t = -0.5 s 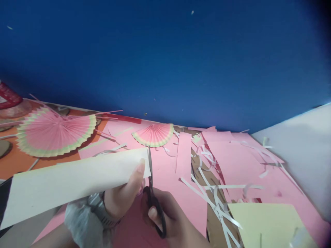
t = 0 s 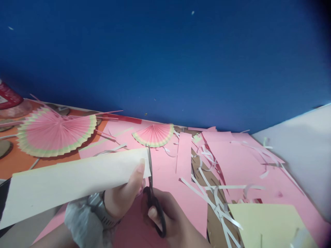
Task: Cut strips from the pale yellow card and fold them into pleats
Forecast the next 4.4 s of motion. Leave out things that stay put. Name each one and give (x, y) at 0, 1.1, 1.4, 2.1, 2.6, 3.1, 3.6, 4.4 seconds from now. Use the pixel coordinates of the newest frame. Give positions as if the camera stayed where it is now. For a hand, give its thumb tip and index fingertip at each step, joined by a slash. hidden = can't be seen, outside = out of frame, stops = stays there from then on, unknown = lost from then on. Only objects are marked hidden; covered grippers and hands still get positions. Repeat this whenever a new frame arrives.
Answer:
pale yellow card strip: (77, 181) (77, 182) (77, 181) (86, 174) (85, 178) (85, 180) stops
left hand: (140, 162)/(142, 172) (143, 162)/(140, 181) (144, 162)/(139, 183) (139, 159)/(144, 163) (145, 162)/(141, 159) (142, 162)/(139, 154) (147, 167)/(148, 163) (146, 167)/(150, 164)
right hand: (149, 203)/(141, 211) (151, 202)/(145, 215) (151, 202)/(143, 211) (151, 202)/(139, 202) (151, 205)/(143, 211) (152, 203)/(144, 211) (152, 199)/(143, 201) (151, 199)/(141, 199)

